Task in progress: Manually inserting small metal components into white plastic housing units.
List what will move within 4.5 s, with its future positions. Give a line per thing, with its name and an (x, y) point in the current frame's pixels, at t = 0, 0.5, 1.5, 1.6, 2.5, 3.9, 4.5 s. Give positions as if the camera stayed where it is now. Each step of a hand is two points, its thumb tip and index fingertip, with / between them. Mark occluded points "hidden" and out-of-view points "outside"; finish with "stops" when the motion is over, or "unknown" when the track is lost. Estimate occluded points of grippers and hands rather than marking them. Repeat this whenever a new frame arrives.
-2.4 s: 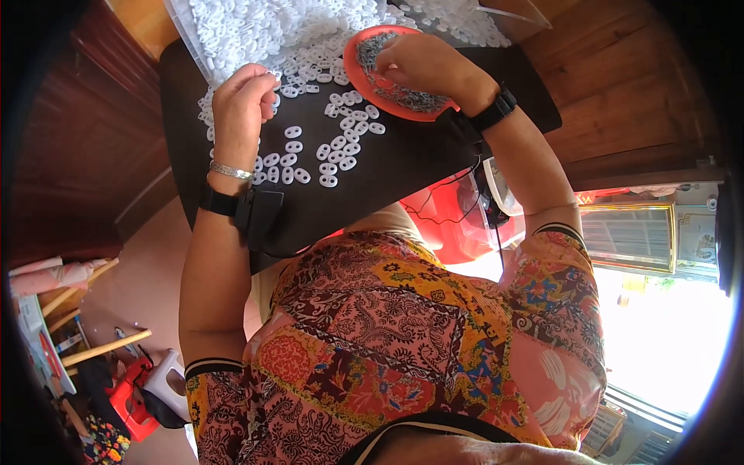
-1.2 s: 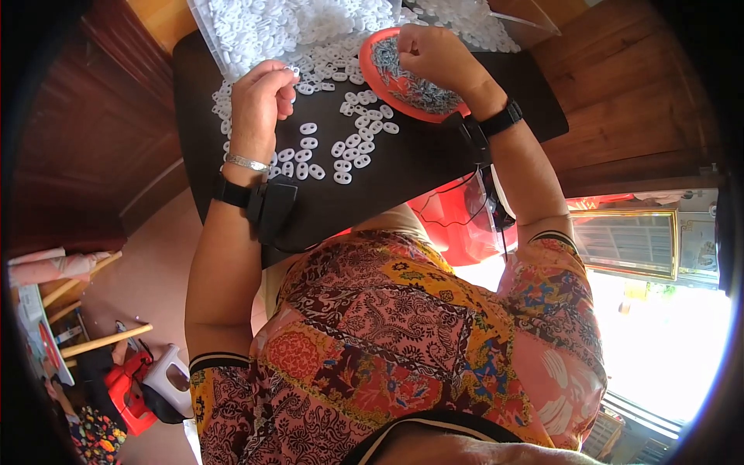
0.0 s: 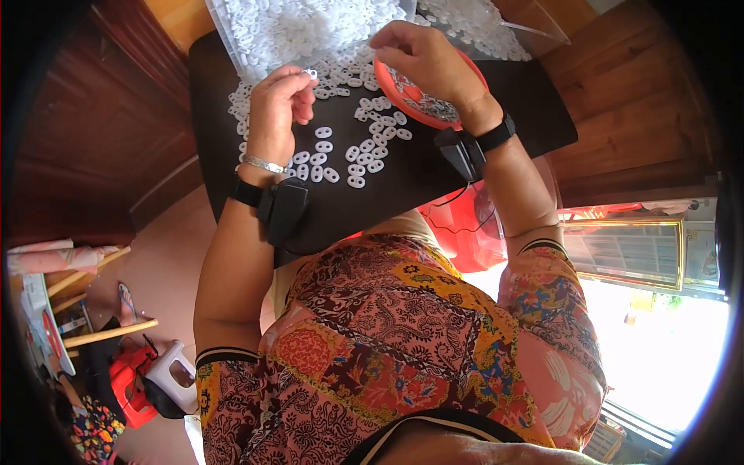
small white plastic housing base: (310, 74) (312, 73) (316, 84) (317, 84) (310, 80) (276, 68) (278, 69)
small metal spring clip: (369, 44) (318, 51) (312, 79) (312, 80) (312, 75) hidden hidden
left hand: (305, 74)/(314, 82) (310, 73)/(316, 84) (316, 85)/(323, 96) (317, 86)/(324, 96) (307, 78)/(311, 91) (279, 71)/(286, 77) (276, 70)/(282, 79)
right hand: (383, 56)/(379, 51) (319, 54)/(329, 68) (314, 73)/(325, 82) (314, 74)/(325, 81) (326, 55)/(319, 61) (323, 107)/(318, 98) (330, 134)/(322, 127)

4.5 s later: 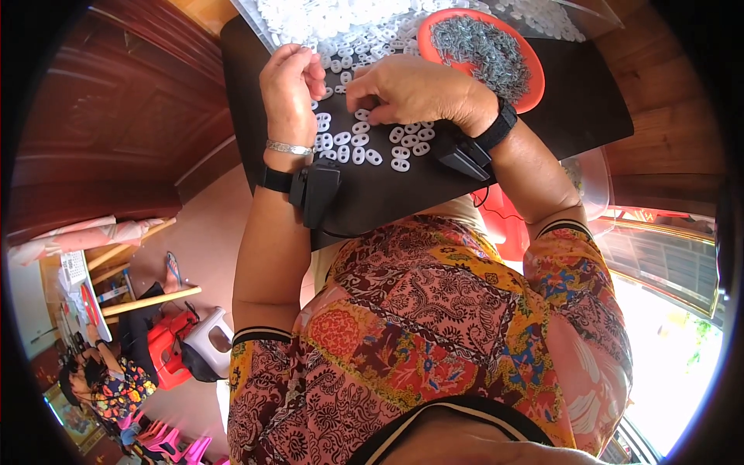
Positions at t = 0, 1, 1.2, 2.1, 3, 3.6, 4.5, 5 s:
small white plastic housing base: (309, 49) (320, 53) (326, 54) (344, 59) (343, 61) (338, 57) (341, 59) (346, 59)
white oval two-hole plastic cover: (362, 114) (344, 69) (346, 64) (348, 38) (342, 49) (340, 52) (342, 56) (347, 56)
left hand: (307, 50)/(314, 59) (312, 53)/(324, 61) (317, 54)/(329, 63) (339, 59)/(348, 67) (337, 61)/(345, 68) (330, 60)/(344, 66) (326, 52)/(343, 60) (329, 52)/(346, 65)
right hand: (370, 115)/(362, 107) (348, 68)/(341, 64) (350, 60)/(342, 57) (358, 37)/(349, 31) (354, 49)/(347, 43) (346, 73)/(342, 51) (344, 73)/(336, 50) (343, 74)/(336, 53)

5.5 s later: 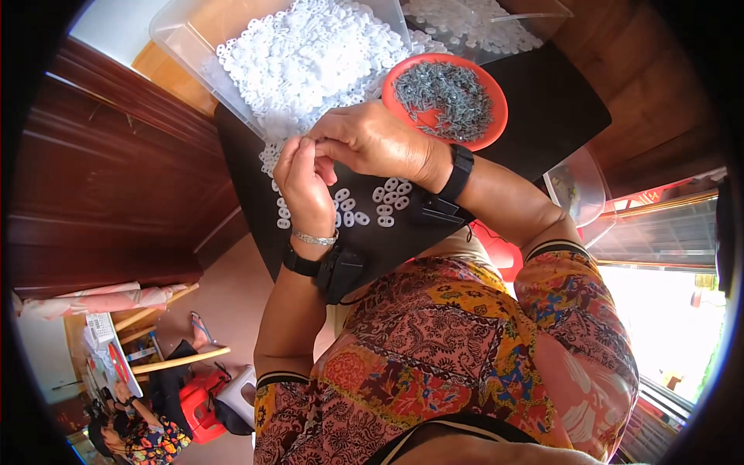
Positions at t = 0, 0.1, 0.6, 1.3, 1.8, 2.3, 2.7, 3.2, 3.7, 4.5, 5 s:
left hand: (304, 137)/(322, 150) (304, 135)/(321, 147) (297, 126)/(316, 137) (307, 128)/(319, 140) (300, 126)/(313, 136) (302, 123)/(316, 134) (313, 125)/(326, 133) (341, 136)/(352, 146) (327, 132)/(336, 145) stops
right hand: (322, 151)/(316, 141) (322, 150)/(315, 140) outside (441, 147)/(444, 137) (436, 144)/(439, 135) (374, 142)/(374, 136) (347, 134)/(347, 131) (351, 133)/(349, 130) (409, 96)/(399, 86) (441, 97)/(438, 94) (432, 111)/(428, 109)

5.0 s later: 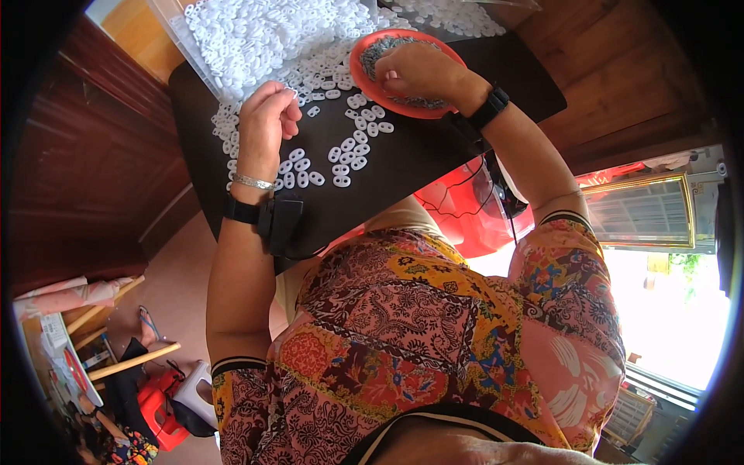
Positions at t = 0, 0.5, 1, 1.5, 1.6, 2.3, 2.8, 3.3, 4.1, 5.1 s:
small white plastic housing base: (291, 91) (291, 91) (293, 90) (297, 90) (292, 91) (274, 85) (279, 86) (285, 92) (248, 87) (251, 90)
small metal spring clip: hidden hidden hidden (327, 43) (301, 45) (282, 69) (282, 78) (286, 88) hidden hidden
left hand: (288, 91)/(295, 102) (289, 91)/(296, 103) (291, 91)/(297, 102) (293, 90)/(300, 100) (291, 89)/(297, 100) (272, 84)/(281, 93) (277, 86)/(287, 95) (283, 90)/(289, 102) (249, 88)/(260, 93) (249, 92)/(257, 96)
right hand: (392, 82)/(387, 80) (389, 82)/(387, 80) (394, 56)/(403, 56) (331, 46)/(334, 70) (305, 47)/(320, 75) (288, 63)/(284, 71) (289, 74)/(288, 80) (292, 83)/(294, 83) (288, 101)/(282, 92) (301, 136)/(299, 132)

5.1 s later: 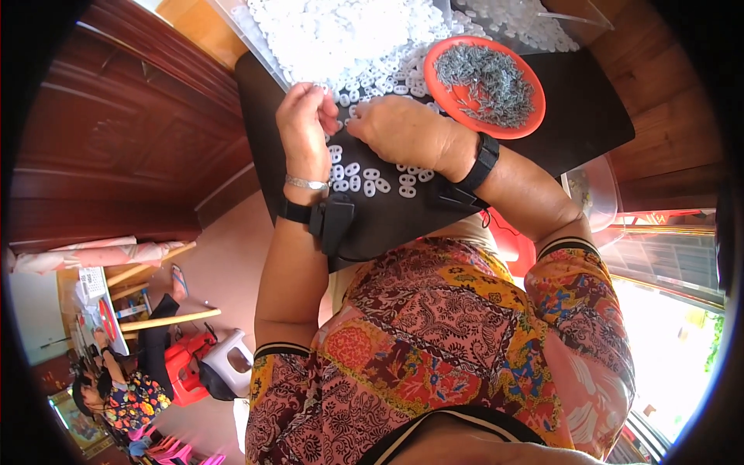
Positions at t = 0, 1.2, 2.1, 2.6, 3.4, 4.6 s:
small white plastic housing base: (320, 87) (320, 88) (348, 93) (345, 92) (345, 84) (335, 107)
white oval two-hole plastic cover: hidden (346, 94) (349, 75) (347, 82) (346, 76) (337, 99)
left hand: (318, 89)/(327, 94) (314, 88)/(327, 90) (341, 94)/(352, 101) (341, 92)/(351, 102) (338, 88)/(343, 91) (333, 117)/(326, 95)
right hand: (370, 137)/(367, 132) (352, 86)/(348, 86) (358, 70)/(355, 69) (354, 81)/(346, 75) (348, 100)/(341, 76) (352, 115)/(325, 95)

